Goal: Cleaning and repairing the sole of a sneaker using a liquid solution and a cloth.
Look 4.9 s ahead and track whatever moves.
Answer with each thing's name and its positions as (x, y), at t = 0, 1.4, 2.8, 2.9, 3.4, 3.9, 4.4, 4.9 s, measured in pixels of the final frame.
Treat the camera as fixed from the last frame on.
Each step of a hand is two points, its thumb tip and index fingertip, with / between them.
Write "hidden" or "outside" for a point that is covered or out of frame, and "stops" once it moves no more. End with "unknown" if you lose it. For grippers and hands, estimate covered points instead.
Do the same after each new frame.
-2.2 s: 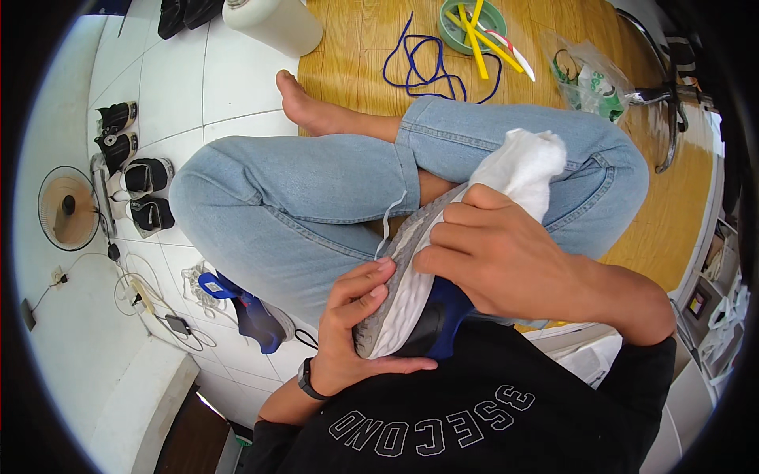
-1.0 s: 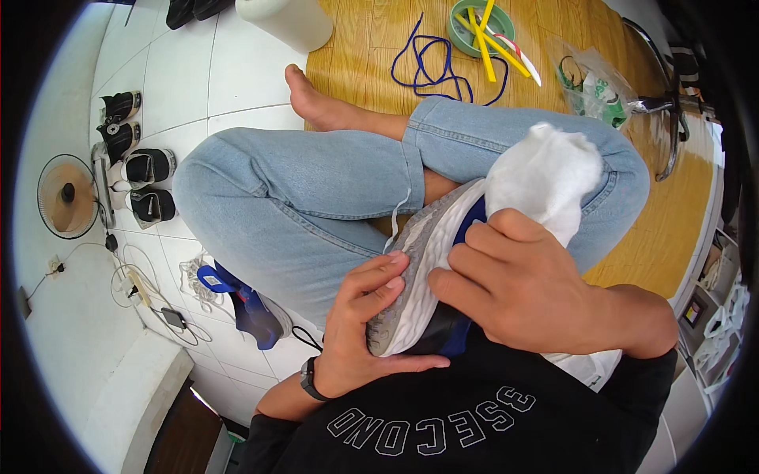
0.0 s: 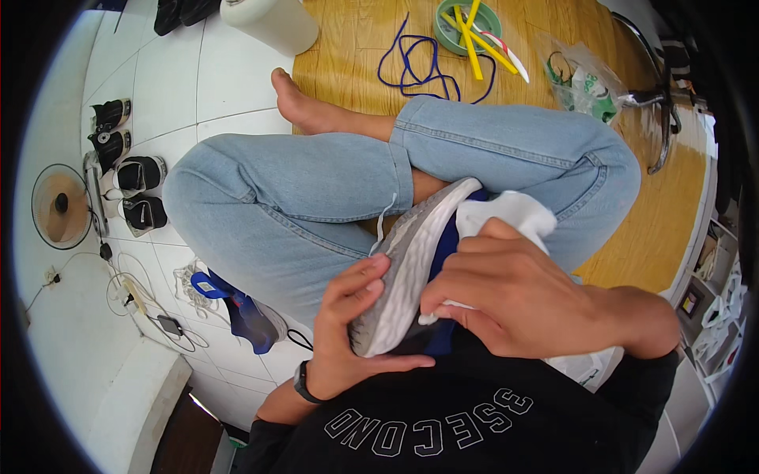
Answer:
white cloth: (508, 216) (495, 189) (537, 191) (516, 216) (555, 176) (553, 153) (531, 192) (554, 174)
left hand: (427, 363)/(387, 283) (432, 355)/(385, 274) (447, 355)/(398, 275) (445, 352)/(391, 269) (447, 351)/(392, 265) (436, 347)/(378, 255) (449, 352)/(400, 270) (449, 348)/(401, 265)
right hand: (454, 306)/(441, 298) (445, 294)/(437, 288) (448, 289)/(435, 285) (451, 292)/(437, 286) (448, 277)/(432, 273) (457, 273)/(434, 267) (452, 311)/(428, 306) (462, 293)/(430, 282)

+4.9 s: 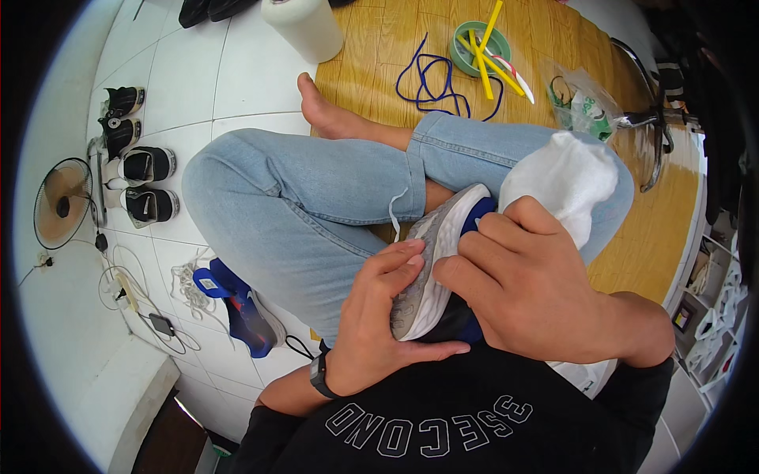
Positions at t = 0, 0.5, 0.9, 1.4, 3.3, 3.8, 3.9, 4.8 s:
blue Nike sneaker with laces: (436, 265) (431, 265) (430, 265) (437, 261) (446, 265) (441, 271) (426, 278) (417, 274)
white cloth: (560, 180) (550, 175) (545, 179) (552, 199) (573, 175) (568, 138) (529, 171) (467, 218)
left hand: (460, 347)/(422, 261) (454, 346)/(414, 259) (449, 347)/(405, 252) (457, 348)/(413, 254) (471, 340)/(427, 250) (452, 346)/(409, 257) (436, 349)/(396, 262) (439, 354)/(404, 267)
right hand: (477, 288)/(452, 275) (465, 274)/(454, 267) (479, 280)/(459, 264) (469, 312)/(449, 295) (491, 294)/(475, 278) (516, 227)/(512, 215) (492, 243)/(486, 234) (438, 299)/(429, 291)

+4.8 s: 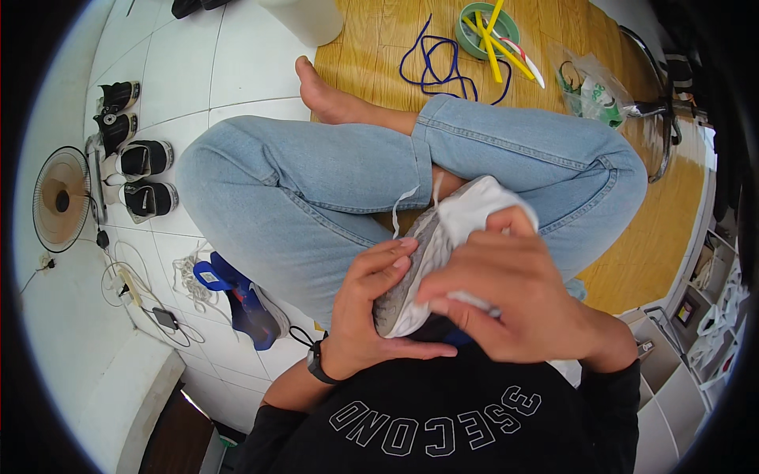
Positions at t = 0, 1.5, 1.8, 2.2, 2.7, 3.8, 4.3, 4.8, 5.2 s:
blue Nike sneaker with laces: (425, 265) (406, 267) (392, 270) (418, 253) (404, 239) (429, 256) (433, 254) (437, 259) (442, 262)
white cloth: (479, 207) (489, 171) (466, 180) (520, 121) (537, 128) (553, 171) (553, 162) (555, 169) (570, 167)
left hand: (447, 349)/(412, 259) (449, 327)/(402, 228) (439, 329)/(392, 231) (385, 310)/(365, 235) (351, 317)/(328, 238) (420, 338)/(401, 267) (425, 338)/(406, 262) (439, 341)/(424, 268) (442, 339)/(428, 272)
right hand: (448, 294)/(438, 285) (445, 286)/(418, 282) (434, 280)/(415, 279) (532, 139)/(531, 123) (529, 129)/(531, 113) (475, 241)/(471, 225) (481, 239)/(475, 219) (474, 235)/(466, 221) (474, 229)/(465, 216)

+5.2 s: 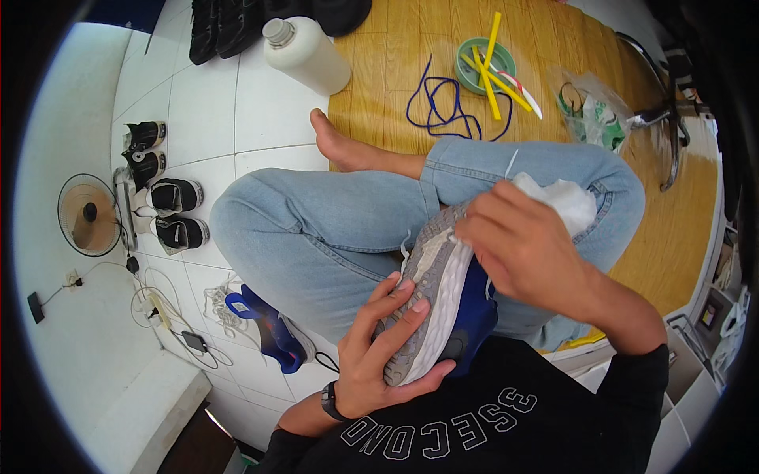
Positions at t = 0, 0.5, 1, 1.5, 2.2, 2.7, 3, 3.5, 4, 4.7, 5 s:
blue Nike sneaker with laces: (445, 296) (445, 296) (445, 295) (440, 292) (417, 277) (404, 261) (370, 225) (430, 191) (348, 257) (171, 313) (168, 279)
white cloth: (560, 203) (555, 211) (554, 212) (542, 218) (510, 232) (547, 168) (552, 174) (498, 218) (449, 253) (432, 224) (440, 221)
left hand: (447, 363)/(429, 306) (448, 362)/(431, 303) (448, 359)/(428, 298) (445, 361)/(424, 300) (405, 347)/(372, 284) (323, 308)/(325, 262) (254, 278)/(295, 248) (306, 249)/(366, 228) (368, 325)/(316, 281) (187, 308)/(180, 306) (198, 268)/(184, 273)
right hand: (474, 266)/(463, 256) (482, 258)/(471, 245) (472, 271)/(464, 263) (461, 278)/(452, 268) (444, 286)/(438, 274) (542, 148)/(546, 139) (546, 151)/(550, 142) (502, 101)/(453, 87) (415, 157)/(385, 163) (421, 162)/(416, 184) (427, 160)/(426, 182)

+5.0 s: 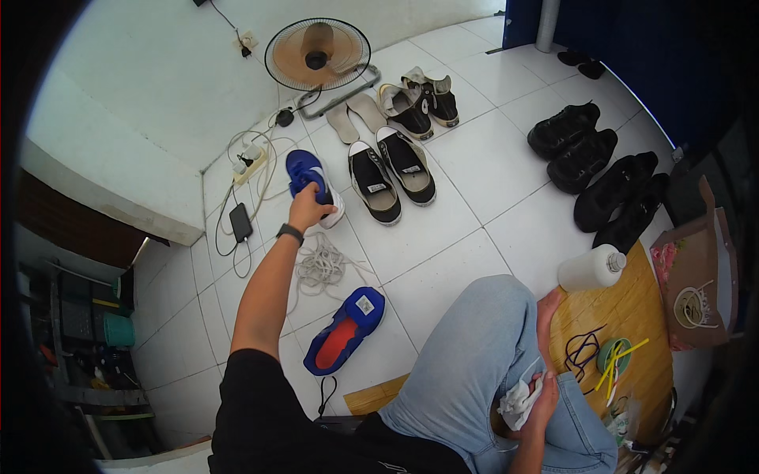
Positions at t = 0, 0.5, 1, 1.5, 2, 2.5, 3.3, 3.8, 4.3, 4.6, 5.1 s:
blue Nike sneaker with laces: (311, 182) (332, 189) (333, 192) (333, 192) (333, 192) (325, 189) (349, 203) stops
white cloth: (518, 403) (518, 401) (511, 403) (511, 404) (513, 402) (515, 402) (571, 383) (608, 377) (587, 377) (584, 378) (593, 383)
black low-top canvas sneaker: (375, 184) (375, 184) (369, 178) (369, 168) (369, 180) stops
left hand: (336, 213)/(320, 196) (355, 225)/(335, 199) (387, 216)/(384, 197) (406, 208)/(402, 172) (413, 193)/(401, 181) (345, 222)/(326, 193) (514, 306)/(528, 275) (608, 368)/(618, 355) (581, 370)/(600, 357) (590, 362)/(611, 339) (597, 355)/(607, 349)
right hand: (552, 370)/(537, 378) (552, 367)/(538, 375) (540, 374)/(526, 379) (540, 371)/(527, 377) (541, 370)/(529, 376) (545, 368)/(534, 374) (580, 375)/(611, 340) (596, 381)/(640, 355) (583, 372)/(623, 348) (587, 373)/(610, 348) (604, 371)/(603, 363)

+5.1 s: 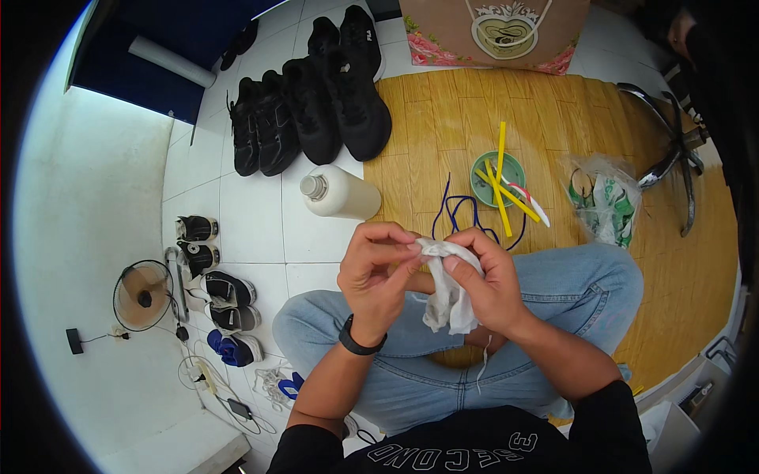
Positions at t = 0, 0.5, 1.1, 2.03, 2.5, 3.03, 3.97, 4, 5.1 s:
white cloth: (448, 284) (452, 282) (437, 278) (441, 294) (440, 281) (447, 285) (455, 282) (456, 282) (466, 301)
left hand: (420, 256)/(407, 251) (423, 259)/(406, 252) (400, 244)/(386, 230) (422, 258)/(417, 241) (404, 236)/(405, 222) (426, 267)/(425, 255) (439, 263)/(438, 248) stops
right hand: (444, 261)/(440, 252) (445, 270)/(442, 255) (436, 264)/(431, 253) (441, 273)/(435, 265) (437, 262)/(437, 254) (453, 256)/(450, 232) (453, 264)/(450, 250) (454, 263)/(450, 250) (452, 254)/(444, 250)

